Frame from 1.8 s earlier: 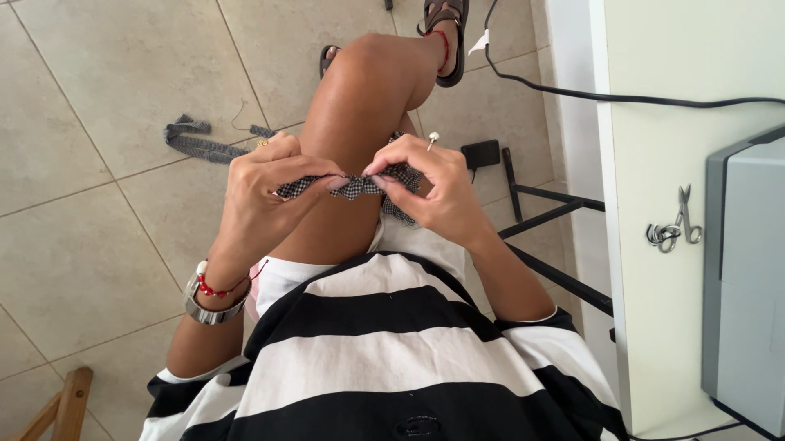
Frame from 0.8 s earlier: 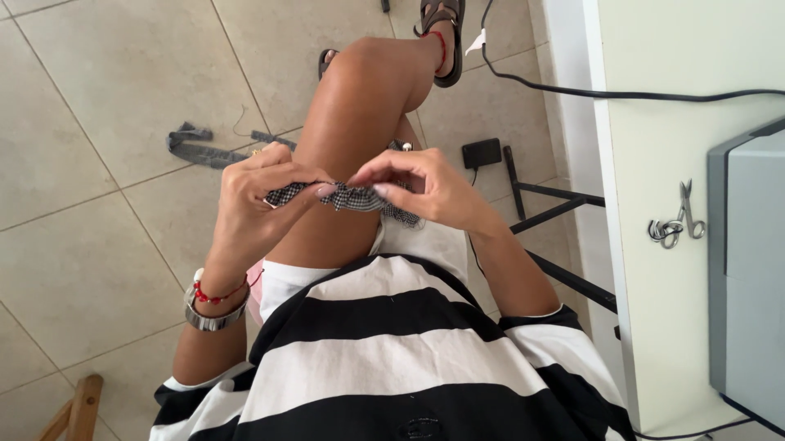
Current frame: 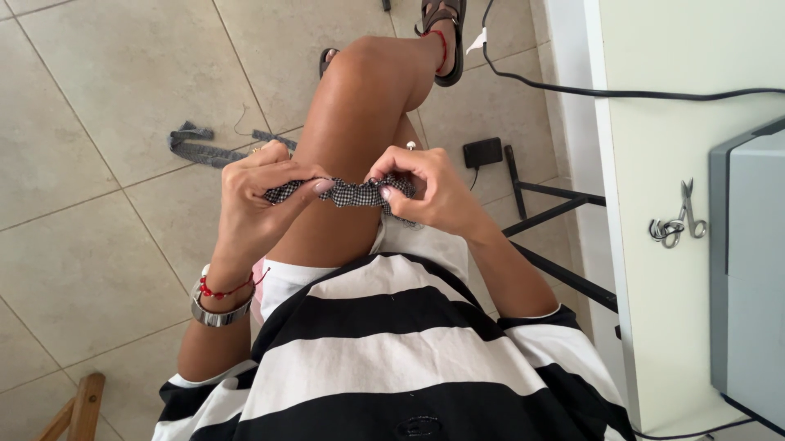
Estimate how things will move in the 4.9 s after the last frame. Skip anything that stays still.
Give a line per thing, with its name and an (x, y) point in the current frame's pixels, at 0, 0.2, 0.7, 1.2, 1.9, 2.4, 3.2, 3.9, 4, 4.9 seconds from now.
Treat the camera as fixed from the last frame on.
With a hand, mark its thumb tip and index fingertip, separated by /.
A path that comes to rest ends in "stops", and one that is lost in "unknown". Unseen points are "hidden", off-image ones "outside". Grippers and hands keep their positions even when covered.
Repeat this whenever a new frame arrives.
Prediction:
black-and-white gingham ruffled fabric strip: (355, 194) (355, 198) (355, 200) (354, 206) (354, 204) (349, 198) (362, 213) stops
left hand: (330, 181)/(330, 184) (342, 202)/(339, 186) (346, 193)/(352, 188) (338, 190)/(346, 187) (339, 190)/(351, 188) (318, 186)/(327, 192) (354, 219)/(353, 207) (357, 220)/(351, 216) (356, 218)/(350, 214) (344, 208)/(340, 208)
right hand: (380, 193)/(372, 187) (375, 193)/(364, 182) (366, 202)/(363, 190) (375, 205)/(363, 193) (369, 204)/(370, 197) (375, 202)/(372, 195) (371, 211)/(366, 203) (367, 217)/(370, 210) (370, 212)/(369, 211) (386, 207)/(381, 198)

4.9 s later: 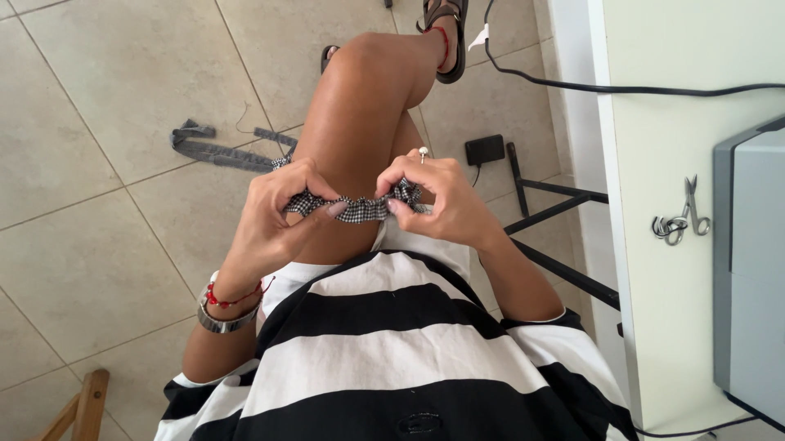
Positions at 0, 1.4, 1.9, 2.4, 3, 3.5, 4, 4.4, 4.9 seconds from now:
black-and-white gingham ruffled fabric strip: (362, 211) (374, 216) (368, 215) (372, 214) (375, 218) (376, 218) (368, 223) (358, 186) (345, 142)
left hand: (345, 206)/(340, 206) (355, 218)/(361, 213) (354, 214)/(358, 212) (357, 208)/(365, 209) (364, 209)/(373, 213) (368, 213)/(377, 213) (356, 209)/(376, 210) (309, 201)/(318, 199) (243, 223)/(252, 219)
right hand: (387, 205)/(381, 196) (387, 192)/(369, 198) (377, 218)/(376, 206) (373, 238)/(381, 201) (384, 222)/(393, 210) (384, 226)/(387, 205) (382, 222)/(384, 206) (402, 160)/(403, 151) (399, 90)/(405, 83)

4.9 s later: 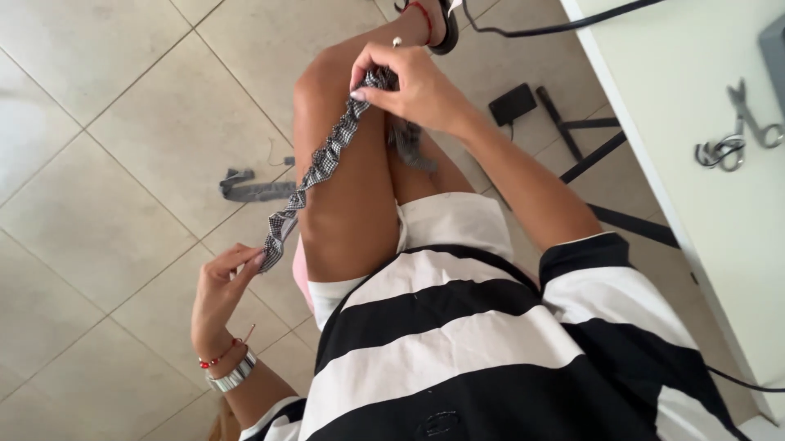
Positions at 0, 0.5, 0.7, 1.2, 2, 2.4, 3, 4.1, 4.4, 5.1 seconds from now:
black-and-white gingham ruffled fabric strip: (326, 159) (329, 174) (349, 166) (354, 143) (373, 217) (354, 239) (355, 258) (338, 211) (343, 242) (336, 253)
left hand: (263, 259)/(271, 253) (283, 290)/(284, 283) (302, 279)/(303, 262) (381, 246)/(379, 205) (352, 221)/(366, 222) (347, 251)/(349, 230) (342, 255)/(345, 247) (247, 236)/(256, 232) (326, 255)/(333, 246) (297, 268)/(328, 255)
right hand: (355, 94)/(357, 85) (352, 85)/(352, 80) (364, 83)/(360, 77) (357, 72)/(357, 65) (383, 194)/(370, 194) (370, 244)/(361, 220) (376, 270)/(369, 250) (489, 177)/(491, 178) (435, 201)/(408, 188) (344, 242)/(343, 244)

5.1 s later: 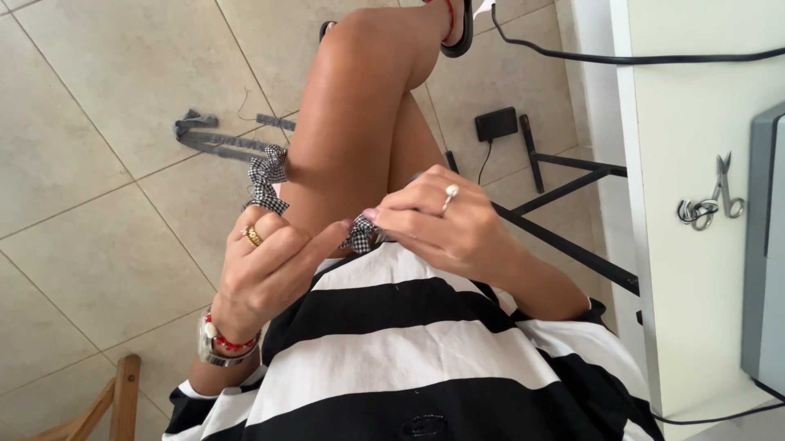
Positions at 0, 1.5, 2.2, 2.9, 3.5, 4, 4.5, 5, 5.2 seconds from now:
black-and-white gingham ruffled fabric strip: (359, 233) (372, 236) (375, 236) (365, 238) (365, 239) (347, 234) (355, 183) (436, 167) (413, 167)
left hand: (313, 239)/(344, 233) (350, 243)/(364, 219) (354, 236)/(365, 235) (351, 238)/(359, 215) (345, 241)/(346, 219) (300, 232)/(299, 209) (216, 196)/(210, 182) (446, 179)/(458, 164) (421, 174)/(434, 170)
right hand: (377, 223)/(372, 225) (386, 232)/(388, 226) (392, 226)/(395, 225) (367, 245)/(378, 229) (379, 235)/(376, 235) (388, 222)/(374, 225) (496, 207)/(464, 174) (495, 190)/(472, 148) (499, 192)/(483, 167)

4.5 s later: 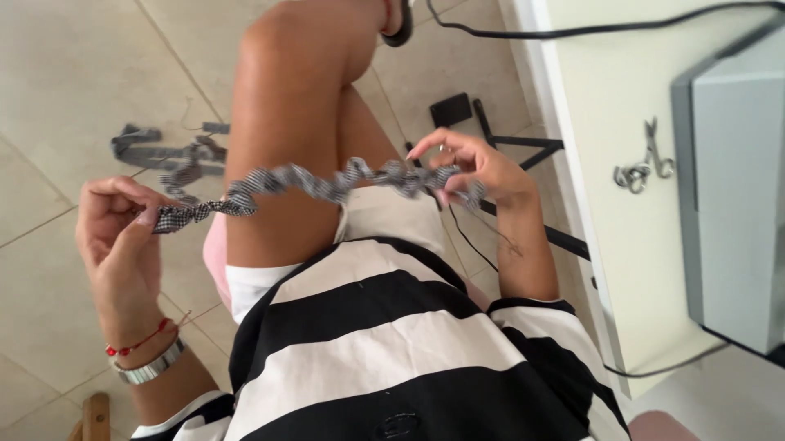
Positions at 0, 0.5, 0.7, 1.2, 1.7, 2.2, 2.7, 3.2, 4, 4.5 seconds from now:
black-and-white gingham ruffled fabric strip: (300, 181) (383, 156) (360, 158) (371, 165) (344, 139) (345, 127) (337, 126) (320, 128) (331, 133) (326, 153)
left hand: (151, 212)/(141, 198) (392, 167)/(402, 150) (367, 165)/(379, 158) (395, 176)/(400, 159) (354, 134)/(363, 135) (353, 121)/(360, 114) (330, 126)/(342, 116) (319, 151)/(332, 113) (323, 138)/(331, 113) (311, 131)/(319, 94)
right hand: (446, 189)/(413, 160) (446, 173)/(419, 133) (451, 174)/(433, 151) (483, 146)/(468, 171) (536, 125)/(528, 146) (447, 131)/(466, 104) (481, 96)/(465, 94) (541, 102)/(536, 107) (477, 138)/(486, 108) (348, 167)/(351, 159)

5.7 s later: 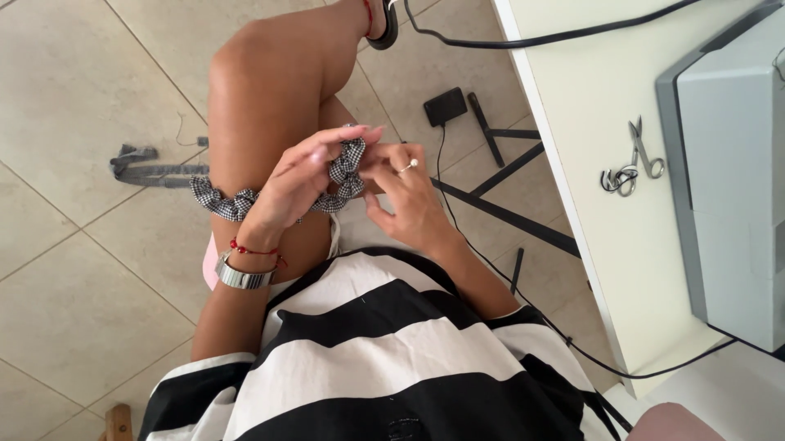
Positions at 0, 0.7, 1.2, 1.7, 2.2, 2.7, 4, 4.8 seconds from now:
black-and-white gingham ruffled fabric strip: (343, 178) (336, 179) (332, 185) (313, 178) (266, 200) (324, 187) (274, 202) (324, 166)
left hand: (322, 150)/(359, 126) (336, 131)/(362, 112) (321, 139)/(343, 106) (322, 158)/(340, 128) (391, 178)/(414, 173) (422, 231)/(440, 217) (235, 235)/(224, 222) (310, 153)/(308, 175)
right hand: (368, 193)/(361, 180) (359, 214)/(378, 219) (462, 163)/(468, 176) (328, 172)/(330, 106) (461, 148)/(457, 134) (457, 157)/(436, 155) (320, 160)/(327, 163) (600, 184)/(624, 152)

